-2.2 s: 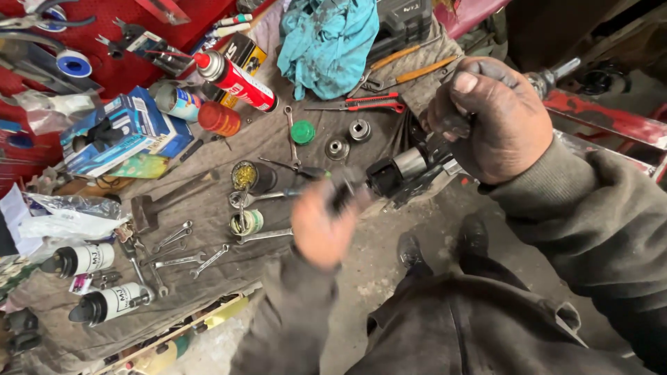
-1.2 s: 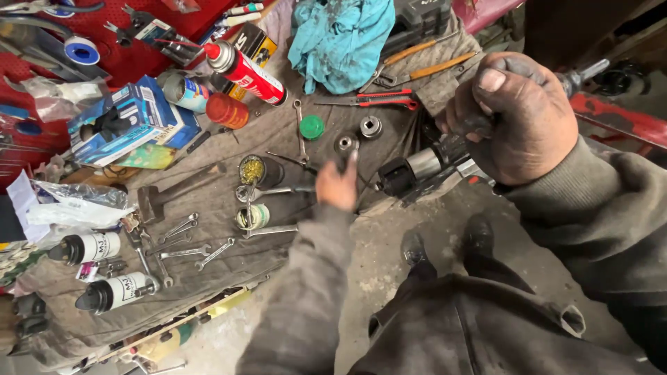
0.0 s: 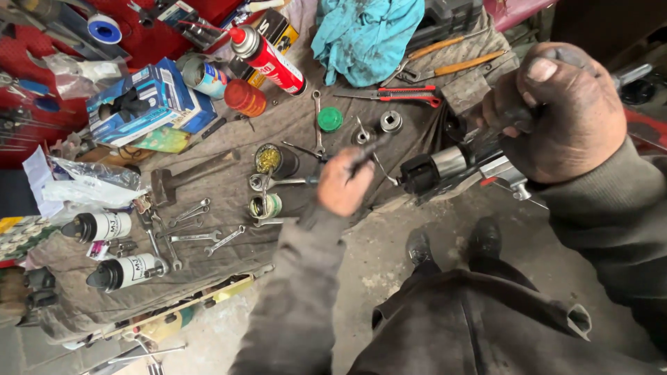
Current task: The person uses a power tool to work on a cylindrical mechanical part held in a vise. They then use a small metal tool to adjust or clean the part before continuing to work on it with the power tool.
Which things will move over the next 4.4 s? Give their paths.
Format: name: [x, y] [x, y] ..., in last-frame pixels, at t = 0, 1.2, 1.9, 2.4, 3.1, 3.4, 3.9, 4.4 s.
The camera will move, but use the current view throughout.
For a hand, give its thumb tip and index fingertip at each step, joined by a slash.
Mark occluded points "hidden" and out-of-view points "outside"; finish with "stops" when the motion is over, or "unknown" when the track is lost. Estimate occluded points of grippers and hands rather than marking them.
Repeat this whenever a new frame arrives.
small combination wrench: [375, 156] [404, 215] [394, 187] [394, 185] [399, 208] [395, 209] [380, 158] [405, 208]
large combination wrench: [505, 120] [497, 124] [507, 130] [510, 146] [527, 135] [520, 135] [519, 144] [514, 139]
left hand: [372, 173]/[372, 171] [409, 251]/[412, 223] [402, 190]/[395, 182] [405, 187]/[396, 177] [402, 197]/[401, 203] [396, 192]/[397, 187] [380, 145]/[376, 140] [398, 232]/[406, 223]
right hand: [540, 72]/[537, 105] [536, 72]/[536, 112] [575, 73]/[565, 118] [549, 110]/[546, 142] [531, 109]/[534, 119] [528, 118]/[530, 124] [545, 118]/[547, 132] [555, 108]/[557, 137]

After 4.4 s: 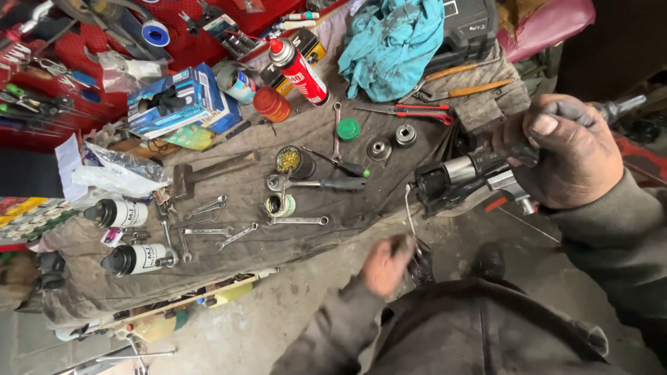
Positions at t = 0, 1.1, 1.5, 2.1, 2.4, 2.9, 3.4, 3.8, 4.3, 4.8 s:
small combination wrench: [411, 219] [384, 163] [394, 189] [391, 215] [369, 167] [392, 204] [400, 238] [386, 207] [384, 200] [375, 168]
large combination wrench: [511, 151] [508, 139] [511, 144] [532, 129] [538, 131] [541, 137] [523, 138] [523, 135] [523, 138] [517, 140]
left hand: [403, 242]/[411, 234] [386, 185]/[383, 166] [393, 218]/[398, 207] [390, 248]/[394, 243] [369, 180]/[368, 161] [383, 218]/[390, 213] [403, 268]/[414, 252] [388, 217]/[391, 200] [386, 214]/[378, 195] [372, 186]/[365, 160]
right hand: [546, 125]/[549, 151] [539, 112]/[541, 132] [536, 119]/[535, 133] [519, 130]/[520, 146] [525, 128]/[521, 145] [526, 135]/[524, 145] [528, 127]/[530, 138] [536, 118]/[544, 143] [539, 112]/[539, 121] [529, 113]/[534, 124]

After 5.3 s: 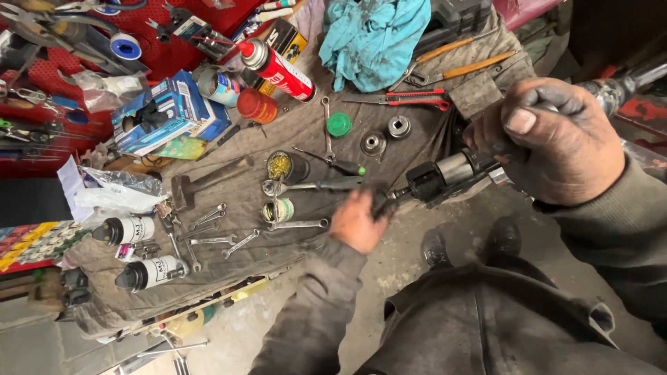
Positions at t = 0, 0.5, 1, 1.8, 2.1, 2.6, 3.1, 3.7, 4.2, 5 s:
small combination wrench: [384, 205] [369, 176] [397, 239] [387, 225] [371, 178] [391, 231] [392, 224] [376, 211] [385, 221] [386, 209]
large combination wrench: [505, 141] [507, 139] [516, 137] [515, 137] [515, 135] [530, 119] [561, 74] [476, 171] [484, 168] [494, 167]
left hand: [394, 210]/[378, 183] [377, 209]/[372, 174] [406, 285]/[400, 237] [387, 247]/[380, 242] [386, 200]/[376, 168] [395, 217]/[395, 225] [389, 213]/[387, 223] [393, 207]/[385, 200] [394, 202]/[390, 195] [398, 205]/[392, 199]
right hand: [517, 121]/[524, 135] [526, 112]/[532, 125] [532, 108]/[537, 120] [530, 113]/[535, 131] [531, 112]/[542, 135] [498, 128]/[492, 137] [528, 97]/[522, 102] [473, 184]/[468, 155] [476, 186]/[473, 157] [483, 184]/[482, 167]

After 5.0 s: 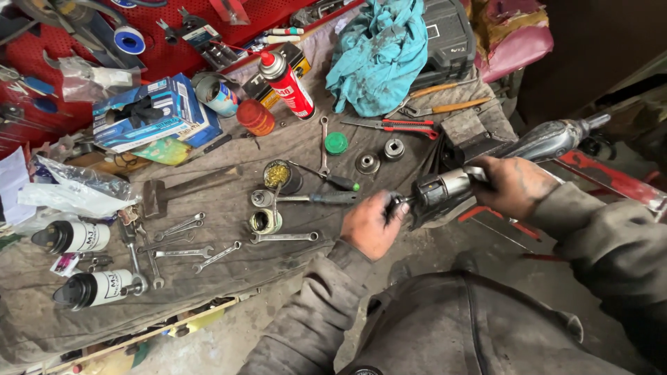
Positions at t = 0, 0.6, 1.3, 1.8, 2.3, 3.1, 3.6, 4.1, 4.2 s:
small combination wrench: [392, 210] [392, 227] [391, 230] [392, 242] [387, 250] [396, 243] stops
large combination wrench: [484, 177] [489, 169] [490, 167] [467, 180] [553, 121] [561, 158] [566, 157] [557, 157] [556, 158]
large chrome socket: [455, 182] [455, 185] [455, 185] [465, 183] [539, 128] [544, 155] [549, 156] [540, 160] [540, 162]
left hand: [405, 205]/[396, 202] [405, 205]/[399, 207] [404, 203]/[397, 202] [393, 207]/[388, 209] [377, 223]/[377, 223] [379, 223]/[375, 222] [379, 229]/[376, 226] stops
right hand: [475, 192]/[472, 179] [477, 191]/[477, 171] [477, 187]/[474, 162] [482, 192]/[474, 167] [548, 157]/[530, 127] [560, 179]/[542, 144] [563, 181]/[542, 147] [552, 187]/[536, 153] [550, 188]/[535, 155]

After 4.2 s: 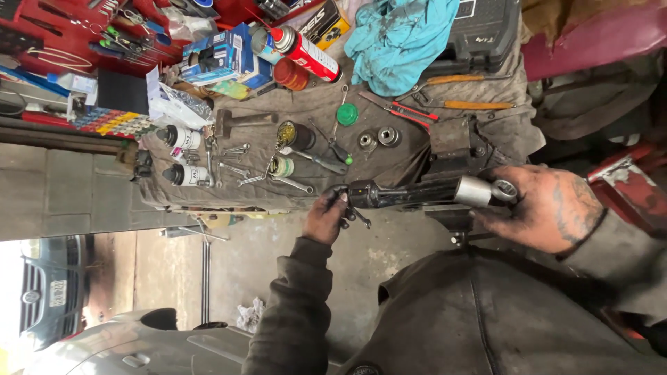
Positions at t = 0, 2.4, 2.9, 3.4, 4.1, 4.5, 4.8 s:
small combination wrench: [356, 213] [361, 208] [364, 208] [342, 205] [351, 198] stops
large combination wrench: [508, 192] hidden hidden hidden [530, 319] [519, 313] [497, 284]
large chrome socket: [473, 192] hidden hidden hidden [519, 324] [509, 318] [488, 288]
left hand: [345, 197]/[350, 190] [350, 193]/[359, 183] [364, 205]/[357, 181] [356, 207]/[350, 183] [359, 200]/[362, 192] stops

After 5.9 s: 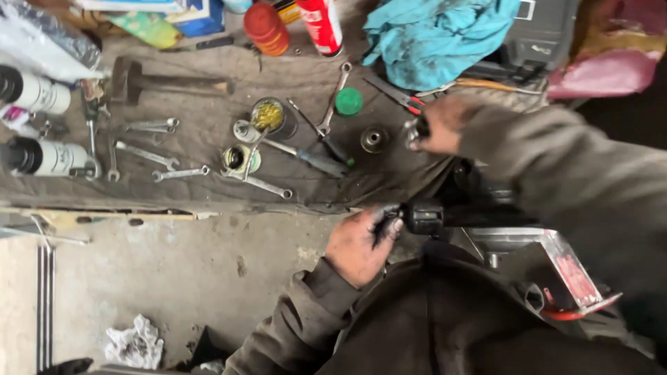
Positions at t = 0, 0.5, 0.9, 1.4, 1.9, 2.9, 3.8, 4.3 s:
small combination wrench: [385, 224] [384, 223] [387, 225] [386, 241] [383, 242] [375, 224] [338, 215] [304, 226]
large combination wrench: hidden [620, 278] [562, 308] [558, 249] [579, 249] [513, 231] [552, 230] [577, 284]
stepped steel socket: [415, 133] [589, 233] [537, 269] [520, 257] [468, 229] [451, 224] [467, 211] [467, 211]
left hand: [401, 226]/[400, 212] [399, 223]/[402, 209] [401, 225]/[399, 210] [399, 222]/[397, 208] [398, 222]/[395, 208] [390, 223]/[387, 212] [353, 223]/[350, 200] [318, 224]/[313, 218]
right hand: [415, 146]/[432, 113] [633, 272]/[614, 254] [550, 300]/[533, 248] [501, 279]/[520, 221] [492, 272]/[504, 222] [456, 252]/[452, 204] [502, 265]/[536, 213] [567, 313]/[569, 281]

